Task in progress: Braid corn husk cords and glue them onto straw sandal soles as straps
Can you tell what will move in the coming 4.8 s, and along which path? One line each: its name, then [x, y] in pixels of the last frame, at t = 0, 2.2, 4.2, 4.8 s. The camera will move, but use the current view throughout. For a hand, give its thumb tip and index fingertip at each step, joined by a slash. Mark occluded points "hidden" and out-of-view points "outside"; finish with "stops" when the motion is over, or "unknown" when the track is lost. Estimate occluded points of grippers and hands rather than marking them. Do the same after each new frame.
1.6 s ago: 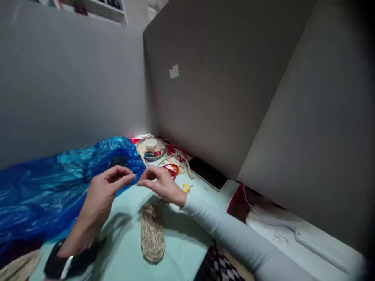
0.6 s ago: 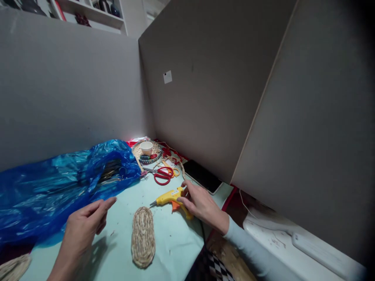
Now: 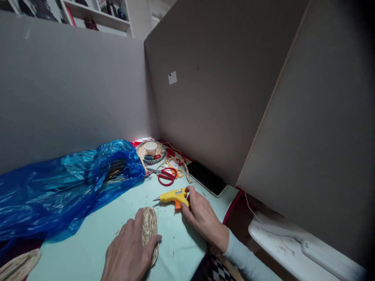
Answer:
woven straw sandal sole: [149, 233] [93, 213] hidden [129, 208]
yellow hot glue gun: [178, 197] [177, 176] stops
left hand: [152, 229]/[143, 212] [103, 208]/[83, 199] unknown
right hand: [185, 204]/[184, 196] outside/[110, 280] [135, 202]/[139, 204] [141, 202]/[144, 207]

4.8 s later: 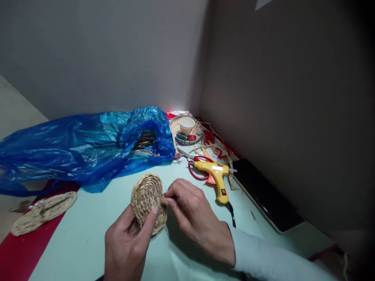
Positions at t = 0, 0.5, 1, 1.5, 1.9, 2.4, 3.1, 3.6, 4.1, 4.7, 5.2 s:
woven straw sandal sole: [148, 204] [148, 207] [142, 202] [145, 207] [144, 206] [140, 206] [144, 205] [138, 203] [136, 201] [147, 209] [146, 203]
left hand: [158, 207]/[153, 203] [159, 209]/[154, 202] [146, 198]/[146, 191] [147, 204]/[148, 190] [155, 205]/[148, 187] [155, 207]/[143, 190] [159, 208]/[147, 198] [154, 204]/[142, 195] [149, 197]/[140, 190] [158, 206]/[152, 193] [147, 192]/[149, 183]
right hand: [165, 198]/[167, 206] [162, 203]/[164, 215] [169, 188]/[171, 195] [162, 204]/[167, 216] [161, 206]/[160, 208] [159, 211]/[159, 216] [161, 218]/[163, 232] [166, 221]/[156, 219] [166, 215]/[150, 211] [154, 217]/[170, 223] [165, 187]/[171, 209]

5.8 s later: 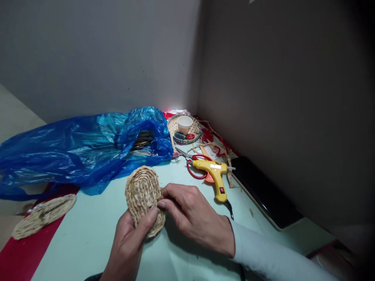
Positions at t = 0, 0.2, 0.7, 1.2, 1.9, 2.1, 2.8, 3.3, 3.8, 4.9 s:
woven straw sandal sole: [145, 201] [147, 203] [140, 199] [126, 194] [123, 195] [122, 195] [121, 196] [113, 193] [119, 197] [124, 202]
yellow hot glue gun: [214, 171] [214, 171] [214, 171] [214, 171] [213, 170] [210, 169] [194, 193] stops
red-handled scissors: [193, 162] [193, 162] [193, 162] [193, 162] [193, 162] [193, 162] [193, 162] [198, 151] [173, 195] [171, 200]
left hand: [156, 204]/[157, 190] [162, 208]/[167, 201] [155, 200]/[155, 190] [142, 193]/[140, 185] [141, 195]/[138, 185] [140, 196]/[138, 185] [139, 194]/[137, 185] [116, 190]/[119, 179] [119, 198]/[123, 179] [132, 201]/[131, 182]
right hand: [160, 201]/[162, 209] [162, 202]/[168, 214] [167, 186]/[172, 190] [168, 216]/[153, 218] [218, 184]/[223, 172] [217, 188]/[219, 169] [203, 181]/[207, 181] [202, 159]/[199, 150] [179, 208]/[167, 187] [174, 209]/[166, 190]

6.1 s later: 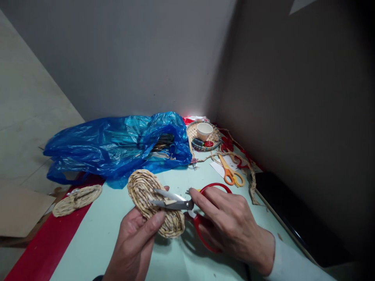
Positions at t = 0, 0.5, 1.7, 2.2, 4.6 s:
woven straw sandal sole: [155, 204] [157, 205] [145, 212] [142, 217] [202, 239]
red-handled scissors: [196, 208] [196, 209] [194, 273] [178, 222] [222, 171]
left hand: [164, 206]/[164, 188] [165, 207]/[165, 190] [155, 211]/[150, 194] [156, 214]/[151, 197] unknown
right hand: [197, 211]/[189, 194] [198, 212]/[189, 196] outside/[182, 248] [184, 244]/[178, 212] [190, 222]/[186, 210]

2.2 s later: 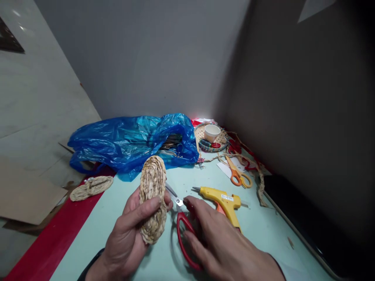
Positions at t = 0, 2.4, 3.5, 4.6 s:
woven straw sandal sole: [152, 199] [207, 222] [200, 213] [204, 209]
red-handled scissors: [183, 212] [224, 169] stops
right hand: [189, 234]/[183, 205] [196, 206]/[193, 196] [205, 195]/[205, 181] [200, 193]/[206, 179]

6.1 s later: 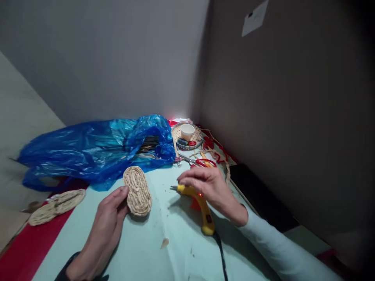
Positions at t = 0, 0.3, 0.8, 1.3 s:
woven straw sandal sole: [138, 191] [130, 189] [123, 190] [120, 187]
left hand: [131, 185]/[131, 187] [123, 181]/[127, 181] [116, 179]/[123, 175] [117, 180]/[122, 174]
right hand: [179, 179]/[178, 183] [169, 220]/[160, 229] [152, 221]/[148, 211] unknown

